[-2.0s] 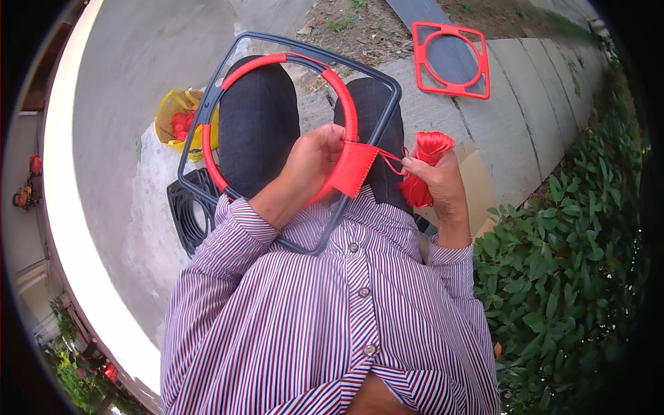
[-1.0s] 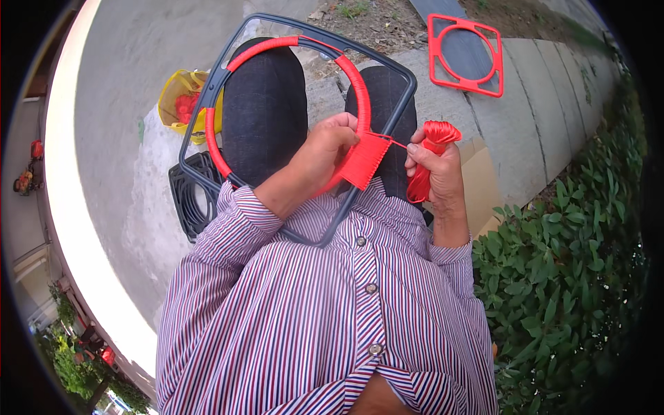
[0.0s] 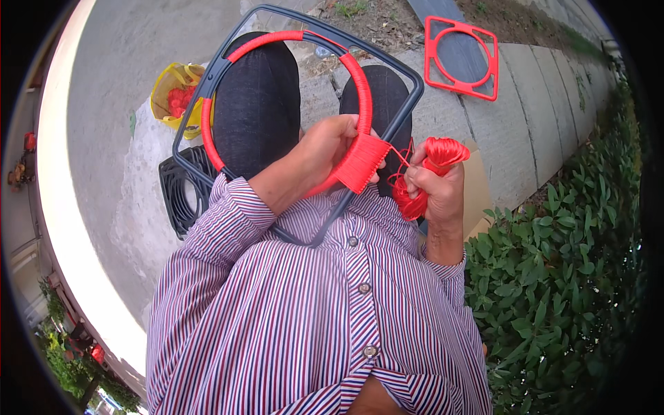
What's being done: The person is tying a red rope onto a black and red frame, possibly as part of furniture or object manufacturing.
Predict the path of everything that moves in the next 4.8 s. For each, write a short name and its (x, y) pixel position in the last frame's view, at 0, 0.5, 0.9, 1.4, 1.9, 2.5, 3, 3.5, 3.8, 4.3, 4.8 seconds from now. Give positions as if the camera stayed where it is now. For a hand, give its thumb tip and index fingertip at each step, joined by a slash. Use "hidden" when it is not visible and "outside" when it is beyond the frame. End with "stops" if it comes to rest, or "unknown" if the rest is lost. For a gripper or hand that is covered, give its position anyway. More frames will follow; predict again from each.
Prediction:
bundle of red rope: (427, 174) (473, 175) (394, 183) (355, 114) (452, 184) (433, 176) (455, 185) (411, 168) (414, 173) (411, 185) (416, 188)
left hand: (357, 127)/(375, 133) (354, 123)/(375, 131) (358, 111)/(378, 125) (351, 122)/(344, 97) (343, 109)/(351, 111) (347, 112)/(374, 118) (346, 123)/(364, 122) (348, 133)/(368, 127) (351, 135)/(369, 129) (355, 135)/(366, 127) (364, 136)/(379, 129)
right hand: (412, 169)/(417, 158) (480, 165)/(475, 148) (385, 156)/(389, 121) (351, 130)/(357, 93) (457, 175)/(453, 175) (439, 147)/(429, 144) (456, 160)/(453, 154) (392, 153)/(394, 155) (399, 156)/(402, 155) (394, 172)/(399, 173) (401, 175)/(405, 179)

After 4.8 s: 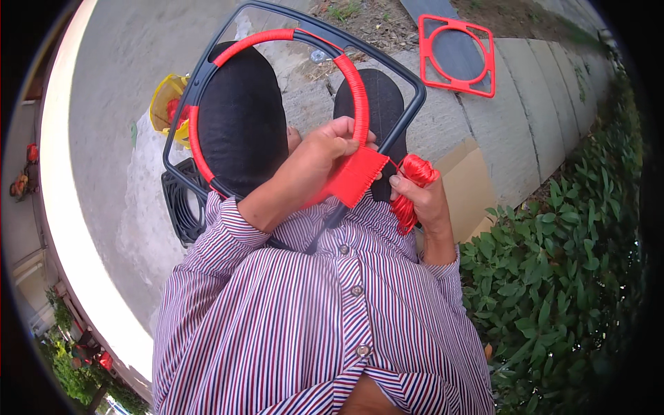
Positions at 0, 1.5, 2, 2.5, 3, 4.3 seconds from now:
black square frame with red-wrapped ring: (286, 120) (207, 47) (248, 139) (256, 135) (265, 133) (260, 133)
bundle of red rope: (411, 190) (446, 224) (437, 177) (412, 132) (366, 95) (511, 190)
left hand: (353, 140)/(368, 133) (219, 87)/(284, 64) (318, 118)/(334, 129) (334, 121)/(337, 122) (343, 124)/(336, 91) (343, 127)/(342, 127)
right hand: (394, 177)/(399, 182) (422, 230)/(425, 207) (427, 155)/(425, 156) (413, 120)/(413, 81) (360, 102)/(339, 76) (549, 174)/(529, 155)

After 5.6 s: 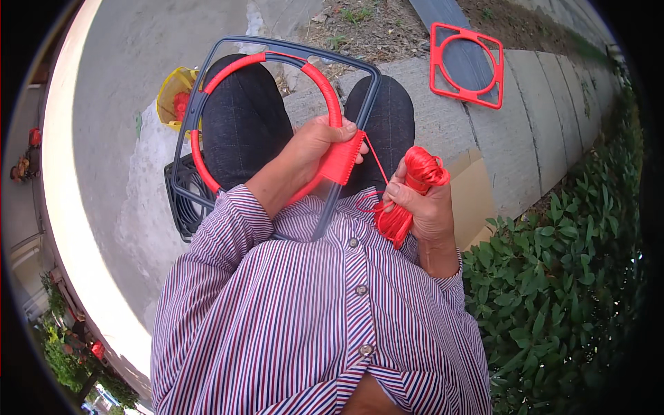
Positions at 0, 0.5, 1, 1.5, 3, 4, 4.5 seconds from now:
black square frame with red-wrapped ring: (270, 133) (270, 129) (278, 127) (273, 128) (287, 127) (280, 128) (277, 129)
bundle of red rope: (410, 195) (390, 205) (370, 97) (443, 195) (368, 91) (484, 206) (417, 212)
left hand: (355, 125)/(354, 128) (354, 124)/(351, 128) (370, 138)/(365, 143) (359, 125)/(358, 127) (348, 105)/(371, 103) (369, 138)/(369, 140) (367, 131)/(368, 136)
right hand: (392, 186)/(402, 168) (380, 202)/(371, 164) (374, 96)/(381, 70) (447, 175)/(441, 165) (418, 127)/(425, 118) (526, 202)/(499, 181) (406, 193)/(412, 178)

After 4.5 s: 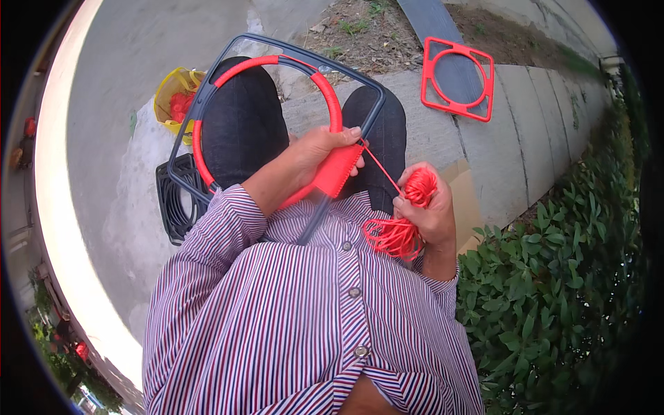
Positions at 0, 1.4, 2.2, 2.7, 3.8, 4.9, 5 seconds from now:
bundle of red rope: (405, 216) (392, 112) (415, 182) (417, 199) (359, 109) (421, 195) (419, 212)
left hand: (358, 138)/(358, 143) (364, 151)/(361, 155) (358, 136)/(355, 139) (355, 134)/(355, 133) (351, 129)/(366, 132) (364, 144)/(363, 150) (363, 137)/(364, 146)
right hand: (393, 197)/(400, 183) (392, 122)/(401, 100) (410, 173)/(410, 150) (408, 193)/(408, 190) (380, 147)/(387, 132) (397, 190)/(405, 179) (400, 209)/(409, 200)

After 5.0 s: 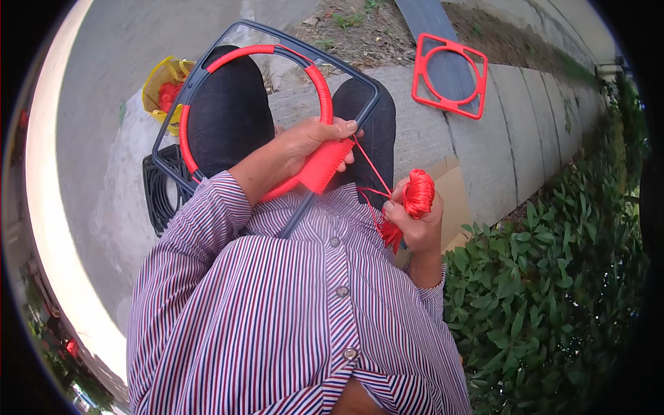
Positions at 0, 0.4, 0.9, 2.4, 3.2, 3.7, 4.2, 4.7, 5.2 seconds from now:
bundle of red rope: (408, 207) (452, 190) (367, 105) (398, 138) (360, 103) (439, 198) (413, 199) (384, 195) (367, 102)
left hand: (353, 129)/(353, 138) (348, 131)/(345, 134) (356, 143)/(354, 145) (328, 115)/(327, 99) (334, 102)/(349, 120) (348, 131)/(347, 135) (349, 128)/(349, 133) (345, 126)/(341, 129) (355, 144)/(351, 147)
right hand: (388, 203)/(398, 195) (458, 192)/(457, 163) (370, 119)/(386, 72) (412, 121)/(404, 102) (388, 142)/(391, 128) (454, 172)/(457, 154) (422, 181)/(424, 172) (412, 196)/(400, 166) (362, 113)/(380, 79)

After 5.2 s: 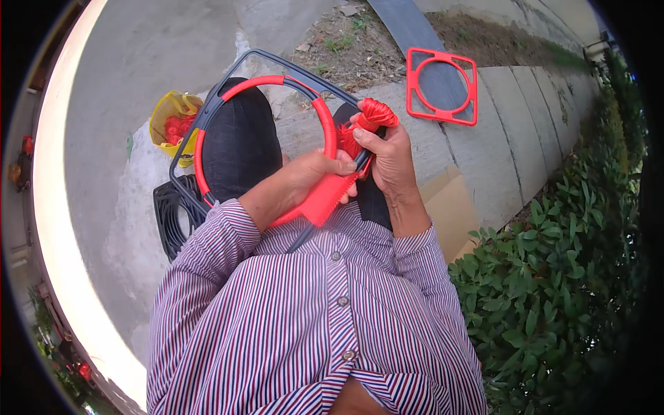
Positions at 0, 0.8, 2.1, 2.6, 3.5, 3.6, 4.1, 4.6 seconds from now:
black square frame with red-wrapped ring: (270, 149) (267, 140) (254, 154) (261, 154) (272, 153) (270, 154) (268, 155) (261, 156)
bundle of red rope: (362, 124) (385, 200) (437, 233) (434, 204) (362, 129) (387, 157) (394, 199) (461, 204)
left hand: (354, 165)/(351, 168) (333, 150)/(331, 151) (327, 127)/(339, 138) (341, 150)/(344, 151) (344, 140)/(359, 149) (347, 147)/(355, 153) (353, 161)/(351, 164) (347, 153)/(346, 157)
right hand: (358, 135)/(372, 100) (368, 193)/(368, 174) (447, 217)/(445, 220) (444, 185)/(442, 182) (383, 164)/(392, 148) (417, 173)/(419, 149) (392, 180)/(396, 169) (471, 186)/(470, 189)

